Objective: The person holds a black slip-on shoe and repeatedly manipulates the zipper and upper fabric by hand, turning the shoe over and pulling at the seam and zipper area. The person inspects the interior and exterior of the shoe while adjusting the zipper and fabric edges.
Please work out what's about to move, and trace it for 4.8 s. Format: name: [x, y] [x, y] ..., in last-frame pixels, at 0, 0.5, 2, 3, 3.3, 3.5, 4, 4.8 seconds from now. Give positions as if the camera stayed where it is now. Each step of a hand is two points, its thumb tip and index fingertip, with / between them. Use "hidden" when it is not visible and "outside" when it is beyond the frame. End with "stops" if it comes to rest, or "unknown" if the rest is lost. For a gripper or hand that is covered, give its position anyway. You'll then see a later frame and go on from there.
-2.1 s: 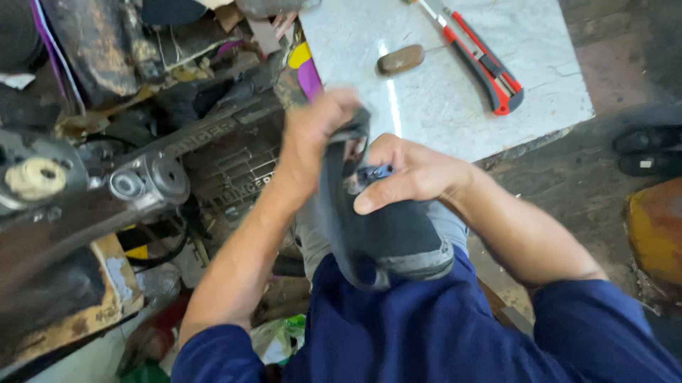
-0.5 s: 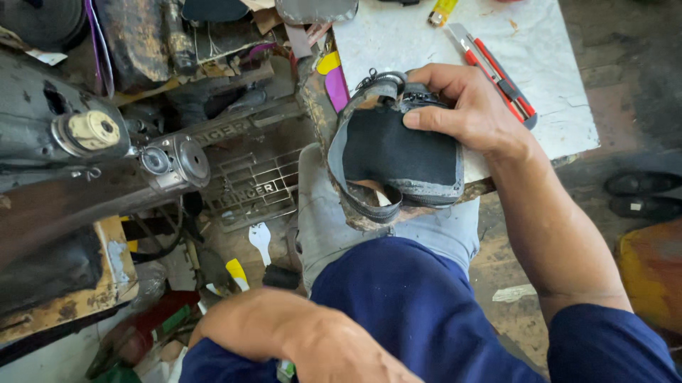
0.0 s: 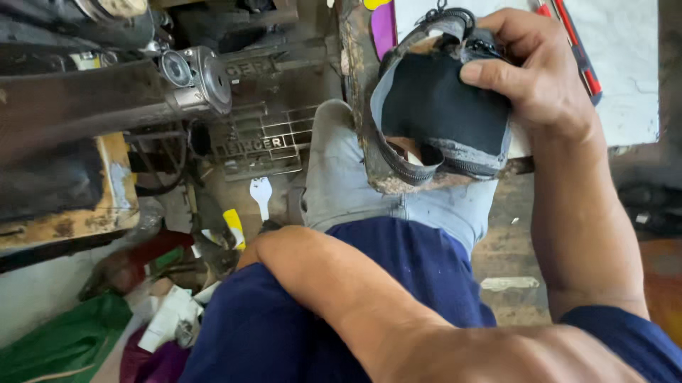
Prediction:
black zippered fabric piece (shoe upper or pouch): [439, 104] [437, 100] [446, 121] [452, 66] [448, 70] [442, 69] [432, 63] [432, 71]
right hand: [467, 71]/[472, 44] [468, 66]/[465, 39] [509, 59]/[473, 33] [508, 100]/[519, 18] [503, 99]/[529, 11] [500, 88]/outside [476, 77]/outside [433, 117]/[485, 10]

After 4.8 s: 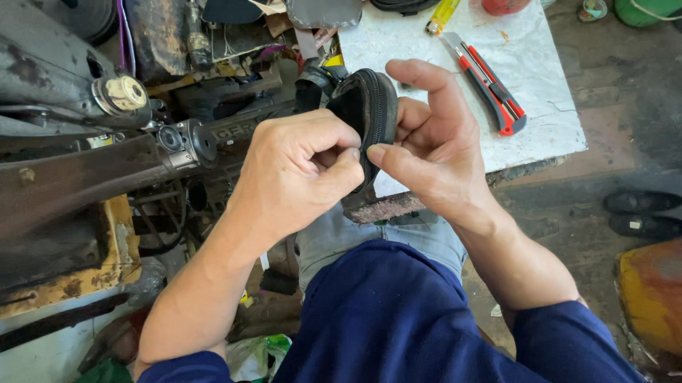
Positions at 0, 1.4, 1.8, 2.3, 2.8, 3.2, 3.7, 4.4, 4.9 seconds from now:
black zippered fabric piece (shoe upper or pouch): [360, 117] [327, 136] [359, 143] [371, 144] [353, 157] [352, 164] [392, 183] [391, 183] [417, 193]
left hand: [354, 153]/[351, 169] [346, 168]/[300, 188] [370, 173]/[344, 199] [371, 156]/[371, 185] [374, 173]/[350, 207] [369, 182]/[337, 216] [390, 172]/[390, 214] [392, 180]/[383, 222] [414, 192]/[409, 231]
right hand: [371, 151]/[392, 72] [346, 176]/[344, 118] [374, 190]/[370, 112] [386, 156]/[378, 81] [378, 171]/[358, 97] [361, 205]/[342, 120] [404, 184]/[397, 104] [402, 211]/[382, 116] [425, 206]/[415, 134]

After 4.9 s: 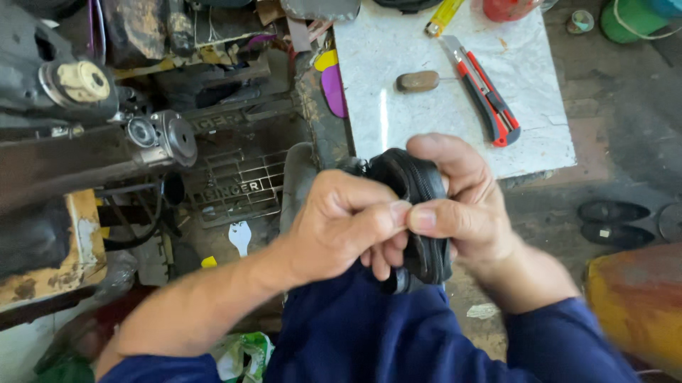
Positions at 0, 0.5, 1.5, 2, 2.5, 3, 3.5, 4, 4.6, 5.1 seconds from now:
black zippered fabric piece (shoe upper or pouch): [410, 207] [395, 212] [385, 188] [395, 162] [397, 178] [378, 136] [417, 136] [382, 136] [383, 171] [376, 169]
left hand: [408, 207]/[400, 247] [379, 201]/[375, 243] [409, 217]/[335, 251] [412, 161]/[401, 205] [377, 200]/[362, 221] [377, 202]/[410, 202] [416, 151]/[406, 170] [378, 146]/[378, 149] [387, 190]/[368, 218] [389, 187]/[368, 208]
right hand: [418, 222]/[412, 145] [417, 204]/[419, 127] [403, 164]/[406, 108] [409, 182]/[408, 99] [433, 146]/[457, 72] [416, 122]/[427, 49] [441, 122]/[478, 62] [410, 126]/[449, 51] [431, 133]/[470, 68] [431, 179]/[460, 94]

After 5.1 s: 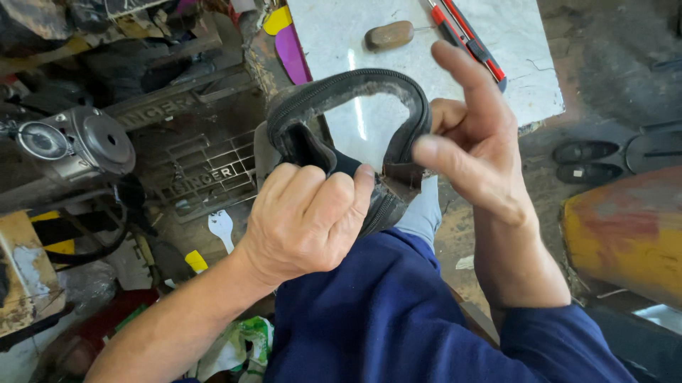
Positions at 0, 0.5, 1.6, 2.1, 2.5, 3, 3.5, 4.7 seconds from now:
black zippered fabric piece (shoe upper or pouch): [352, 149] [386, 117] [357, 145] [368, 183] [342, 161] [352, 173] [341, 185] [332, 153]
left hand: [369, 168]/[348, 196] [368, 177]/[383, 154] [375, 160]/[362, 156] [369, 204]/[332, 233] [264, 159]/[233, 184] [319, 198]/[347, 188] [306, 167]/[315, 169] [308, 112]/[311, 82]
right hand: [416, 153]/[439, 46] [390, 152]/[444, 87] [399, 204]/[384, 193] [420, 229]/[416, 227] [469, 209]/[465, 210] [419, 207]/[391, 161] [374, 199]/[395, 207] [317, 142]/[331, 74]

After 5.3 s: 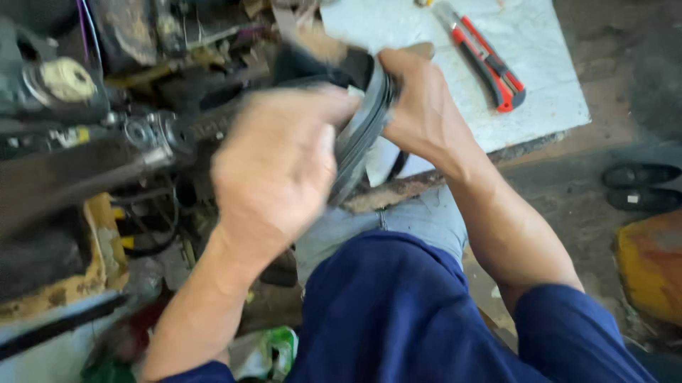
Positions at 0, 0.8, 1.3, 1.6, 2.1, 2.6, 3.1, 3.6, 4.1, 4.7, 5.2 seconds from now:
black zippered fabric piece (shoe upper or pouch): [354, 106] [372, 152] [361, 164] [361, 167] [371, 160] [389, 152] [402, 167] [411, 180] [383, 186] [389, 196] [395, 196]
left hand: [341, 135]/[339, 94] [335, 132]/[325, 131] [338, 169]/[334, 109] [350, 129]/[368, 117] [372, 106]/[384, 93] [359, 129]/[389, 108] [371, 153]/[397, 130] [377, 178]/[388, 151] [372, 188]/[395, 164] [360, 183]/[402, 158] [361, 209]/[401, 148]
right hand: [332, 105]/[381, 102] [411, 103]/[383, 97] [388, 115]/[373, 89] [380, 108]/[363, 84] [376, 132]/[383, 73] [396, 78]/[403, 78] [397, 127]/[402, 102] [410, 171]/[413, 142] [403, 215]/[399, 215] [392, 173]/[388, 168] [407, 158]/[414, 154]

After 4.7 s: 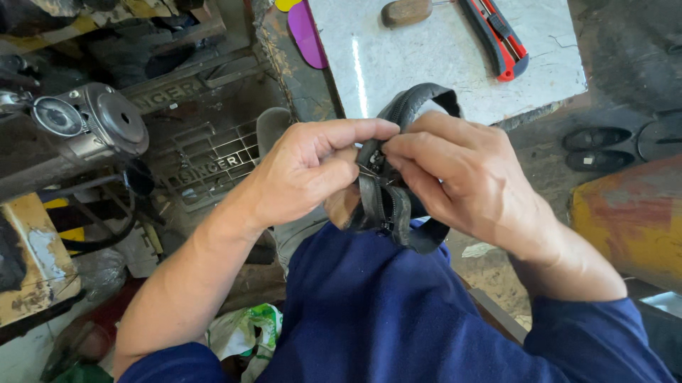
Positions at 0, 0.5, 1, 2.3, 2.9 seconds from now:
black zippered fabric piece (shoe upper or pouch): [389, 181] [393, 179] [394, 177] [396, 192] [400, 171]
left hand: [354, 165]/[401, 135] [355, 195]/[398, 123] [370, 188]/[402, 126] [376, 182]/[383, 116] [374, 177]/[387, 134]
right hand: [394, 155]/[389, 150] [409, 136]/[417, 131] [404, 157]/[404, 157] [389, 119]/[392, 110] [404, 161]/[402, 145]

